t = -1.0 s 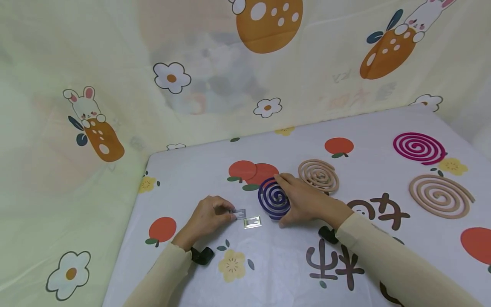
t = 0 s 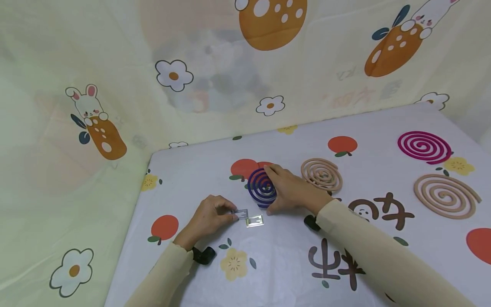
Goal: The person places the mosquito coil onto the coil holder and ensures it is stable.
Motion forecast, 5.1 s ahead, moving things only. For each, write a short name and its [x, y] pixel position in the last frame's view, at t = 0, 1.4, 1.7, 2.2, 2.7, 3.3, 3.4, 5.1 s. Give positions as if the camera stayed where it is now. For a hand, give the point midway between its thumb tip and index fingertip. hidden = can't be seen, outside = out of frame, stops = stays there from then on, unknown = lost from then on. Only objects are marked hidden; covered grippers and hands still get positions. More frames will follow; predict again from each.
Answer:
small metal coil holder: [240, 213] [237, 215] [234, 220] [246, 235] [264, 242] stops
tan mosquito coil: [446, 196] [446, 196] [446, 196] [446, 196] [446, 196] [446, 196] [446, 196] [425, 212]
left hand: [246, 212] [243, 214] [240, 219] [250, 233] [267, 238] [268, 239] stops
right hand: [272, 187] [270, 184] [277, 191] [321, 191] [374, 181] [421, 179] [424, 180] [434, 190]

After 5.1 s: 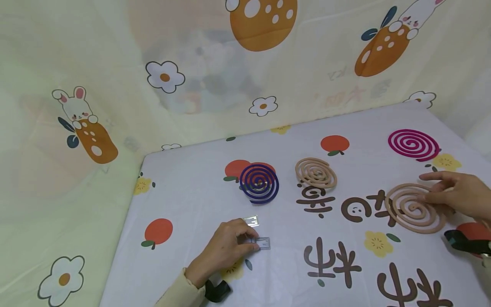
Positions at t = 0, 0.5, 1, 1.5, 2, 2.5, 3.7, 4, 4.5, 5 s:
small metal coil holder: [261, 243] [262, 242] [264, 241] [268, 240] stops
tan mosquito coil: [416, 208] [396, 212] [383, 217] [358, 218] [330, 221] [315, 223] [291, 230] [288, 232] [281, 234] [275, 235]
left hand: [266, 241] [267, 239] [269, 238] [273, 238] [275, 237] [269, 245] [270, 257] stops
right hand: [424, 187] [397, 192] [385, 196] [363, 196] [335, 200] [321, 203] [297, 208] [293, 210] [286, 212] [279, 213]

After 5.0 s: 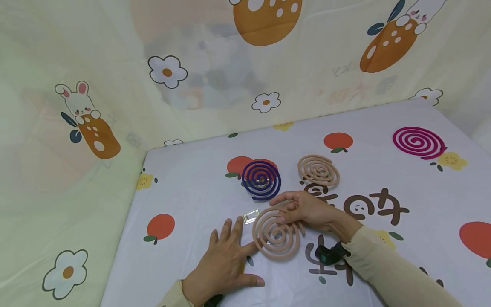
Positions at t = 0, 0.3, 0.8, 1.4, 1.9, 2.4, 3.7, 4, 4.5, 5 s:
right hand: [281, 210] [280, 209] [282, 214] [282, 219] [282, 213] [280, 212] [273, 214] stops

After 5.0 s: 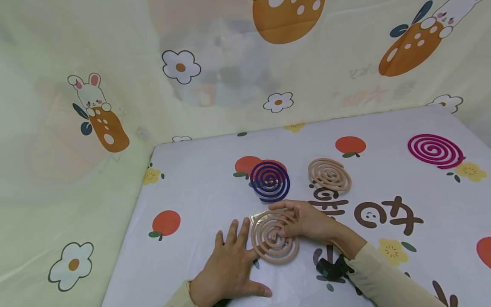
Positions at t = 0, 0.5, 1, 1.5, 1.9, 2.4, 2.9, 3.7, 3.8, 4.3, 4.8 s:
right hand: [281, 219] [280, 218] [280, 219] [280, 219] [280, 219] [278, 219] [281, 219] [286, 215] [287, 215] [293, 218] [296, 215]

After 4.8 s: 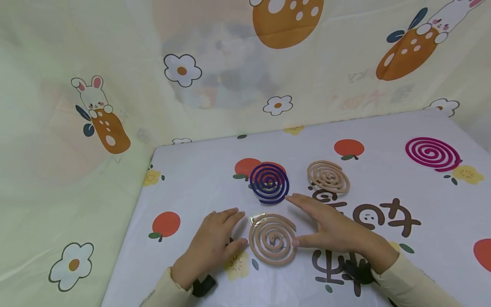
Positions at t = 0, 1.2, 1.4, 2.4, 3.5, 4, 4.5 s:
small shiny metal coil holder: [258, 219] [258, 219] [258, 219] [259, 216] [263, 209] [279, 214] [307, 225]
left hand: [254, 225] [261, 218] [262, 218] [264, 216] [265, 209] [282, 213] [309, 221]
right hand: [295, 216] [300, 218] [300, 218] [301, 220] [312, 220] [327, 220] [347, 219]

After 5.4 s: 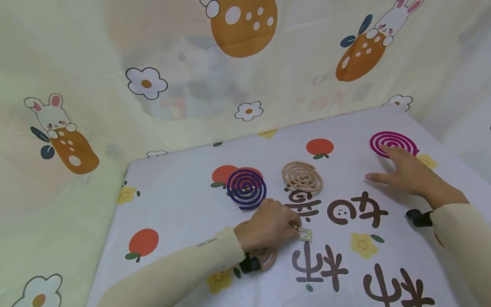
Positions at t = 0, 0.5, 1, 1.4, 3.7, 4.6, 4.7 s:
magenta mosquito coil: [394, 145] [391, 144] [389, 144] [385, 149] [368, 168] [359, 183] [358, 184]
right hand: [378, 162] [393, 145] [390, 141] [387, 143] [381, 160] [367, 169] [366, 170]

